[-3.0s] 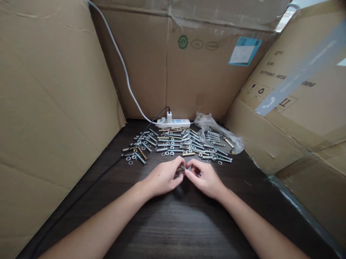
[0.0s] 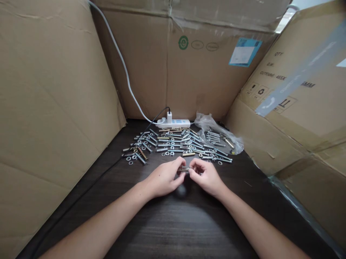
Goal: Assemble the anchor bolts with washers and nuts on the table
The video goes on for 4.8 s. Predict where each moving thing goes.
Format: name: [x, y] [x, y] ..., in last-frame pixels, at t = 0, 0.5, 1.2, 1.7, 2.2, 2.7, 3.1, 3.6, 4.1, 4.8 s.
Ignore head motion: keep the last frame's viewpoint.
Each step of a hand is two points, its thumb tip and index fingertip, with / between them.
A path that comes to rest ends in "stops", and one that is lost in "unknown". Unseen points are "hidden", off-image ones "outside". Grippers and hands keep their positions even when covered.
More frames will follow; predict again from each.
brass-tinted anchor bolt with nut: [185, 170] [189, 166] [187, 164] [191, 163] [217, 140] [217, 138] [215, 140] hidden hidden hidden
left hand: [184, 174]/[186, 170] [183, 171]/[183, 171] [185, 172]/[181, 173] [186, 174]/[187, 172] [181, 173]/[183, 176] stops
right hand: [189, 172]/[191, 173] [193, 164]/[198, 170] [191, 164]/[189, 165] [191, 167]/[191, 165] [216, 140]/[214, 140] [219, 141]/[215, 139] [227, 160]/[221, 160] [225, 160]/[222, 159] [230, 155]/[227, 154] [221, 157]/[220, 158]

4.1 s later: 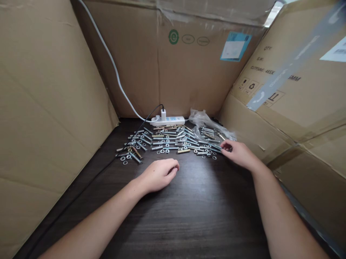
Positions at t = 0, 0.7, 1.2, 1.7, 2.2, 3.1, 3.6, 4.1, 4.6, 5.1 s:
silver anchor sleeve: [136, 158] [136, 158] [136, 158] [136, 158] [136, 158] [136, 158] [135, 160] [163, 167] [181, 151] [180, 152]
silver threaded bolt: [121, 155] [121, 155] [121, 155] [121, 155] [121, 155] [121, 158] [122, 160] [153, 164] [164, 153] [166, 151]
thin spring washer: [125, 163] [125, 163] [125, 163] [125, 163] [125, 163] [125, 163] [125, 163] [154, 178] [159, 178] [159, 178]
flat silver washer: [123, 158] [123, 158] [123, 158] [123, 158] [123, 158] [123, 158] [123, 158] [154, 173] [166, 169] [166, 169]
silver hex nut: [128, 157] [128, 157] [128, 157] [128, 157] [128, 157] [128, 157] [128, 157] [157, 168] [170, 166] [170, 166]
left hand: [176, 170]/[178, 173] [176, 170]/[178, 173] [176, 170]/[178, 174] [176, 171]/[178, 174] [177, 171]/[178, 174] [121, 157]/[127, 152] [118, 163]/[125, 158] [152, 169]/[154, 168] [166, 155]/[168, 153] [167, 155]/[170, 152]
right hand: [223, 150]/[221, 149] [215, 152]/[214, 153] [214, 153]/[213, 152] [218, 153]/[216, 152] [218, 156]/[215, 156] [143, 169]/[147, 166] [138, 165]/[142, 162] [168, 172]/[169, 170] [189, 153]/[187, 153] [187, 155]/[185, 154]

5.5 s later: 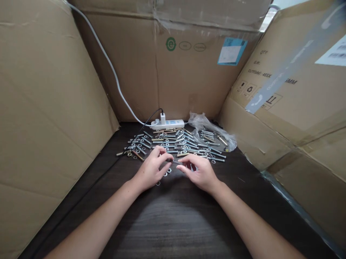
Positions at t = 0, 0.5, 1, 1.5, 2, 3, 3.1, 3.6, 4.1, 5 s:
silver anchor sleeve: [178, 163] [181, 159] [183, 155] [187, 156] [184, 164] [178, 173] [177, 174] [177, 173] [181, 163] [177, 166]
silver threaded bolt: [171, 161] [175, 159] [179, 156] [183, 157] [180, 164] hidden hidden [173, 171] [174, 165] [173, 165]
thin spring washer: [158, 183] [158, 183] [158, 183] hidden hidden [168, 167] [169, 169] [170, 165] stops
left hand: [170, 163]/[174, 161] [174, 169]/[180, 166] [157, 172]/[163, 172] [164, 174]/[166, 172] [165, 173]/[167, 172] [169, 166]/[168, 169] [171, 165]/[170, 169] [170, 163]/[172, 166] [171, 166]/[175, 167] [170, 166]/[177, 163]
right hand: [179, 168]/[179, 164] [175, 170]/[170, 164] [185, 155]/[181, 157] [193, 149]/[183, 158] [187, 154]/[180, 164] [174, 177]/[169, 175] [173, 180]/[168, 175] [175, 178]/[169, 171] [188, 159]/[176, 163] [178, 169]/[170, 163]

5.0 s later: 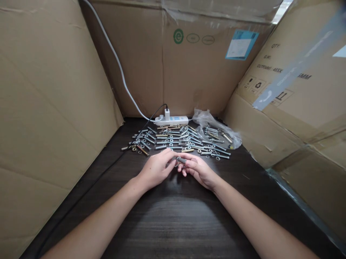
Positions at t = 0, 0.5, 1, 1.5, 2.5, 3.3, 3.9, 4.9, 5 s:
silver hex nut: [175, 165] [175, 165] [175, 165] [175, 165] [175, 165] [175, 165] [175, 165] [171, 151] [173, 153]
left hand: [175, 161]/[182, 158] [168, 164]/[170, 164] [168, 168]/[169, 170] [174, 156]/[172, 164] [176, 158]/[177, 159] [177, 158]/[179, 158] [178, 158]/[178, 160] [171, 153]/[173, 154] [173, 155]/[175, 155]
right hand: [184, 163]/[175, 157] [185, 156]/[178, 156] [186, 156]/[179, 154] [190, 155]/[176, 155] [190, 156]/[179, 156] [194, 152]/[180, 154] [194, 150]/[179, 154] [181, 164]/[180, 160] [183, 161]/[182, 157]

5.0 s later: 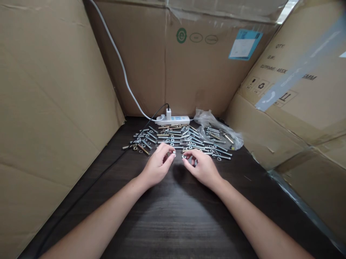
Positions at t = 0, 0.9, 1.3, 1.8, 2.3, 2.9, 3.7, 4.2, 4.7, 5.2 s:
silver threaded bolt: [184, 157] [183, 160] [183, 160] [183, 161] stops
silver hex nut: [174, 153] [180, 160] [180, 159] [180, 159] [180, 160] [182, 161] stops
left hand: [174, 155]/[176, 155] [182, 164]/[184, 162] [182, 166]/[183, 162] [182, 165]/[181, 163] [181, 165]/[181, 164] [182, 167]/[183, 166] [183, 166]/[182, 164] [184, 167]/[183, 167] [186, 168]/[183, 169] [183, 167]/[183, 165]
right hand: [184, 161]/[183, 157] [184, 165]/[178, 156] [183, 165]/[180, 159] [184, 164]/[184, 160] [186, 164]/[184, 163] [182, 164]/[179, 161] [186, 164]/[185, 164] [182, 166]/[183, 164] [182, 164]/[191, 170] [181, 170]/[186, 175]

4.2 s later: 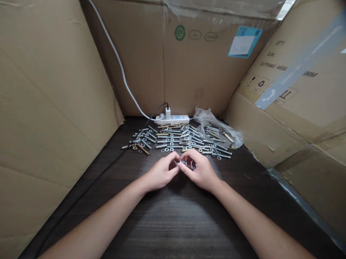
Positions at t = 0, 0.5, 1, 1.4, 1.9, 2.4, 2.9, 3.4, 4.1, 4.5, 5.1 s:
silver anchor sleeve: [190, 165] [189, 166] [189, 166] [191, 166] [190, 165] [190, 165] [191, 166] [190, 167] [185, 160] [186, 158] [186, 156]
right hand: [181, 165]/[183, 163] [181, 164]/[190, 170] [180, 169]/[185, 174] [184, 166]/[180, 163] [185, 166]/[184, 165] [184, 167]/[182, 161] [183, 167]/[184, 165] [183, 166]/[194, 171] [190, 153]/[196, 162] [192, 148]/[195, 163] [193, 147]/[196, 159]

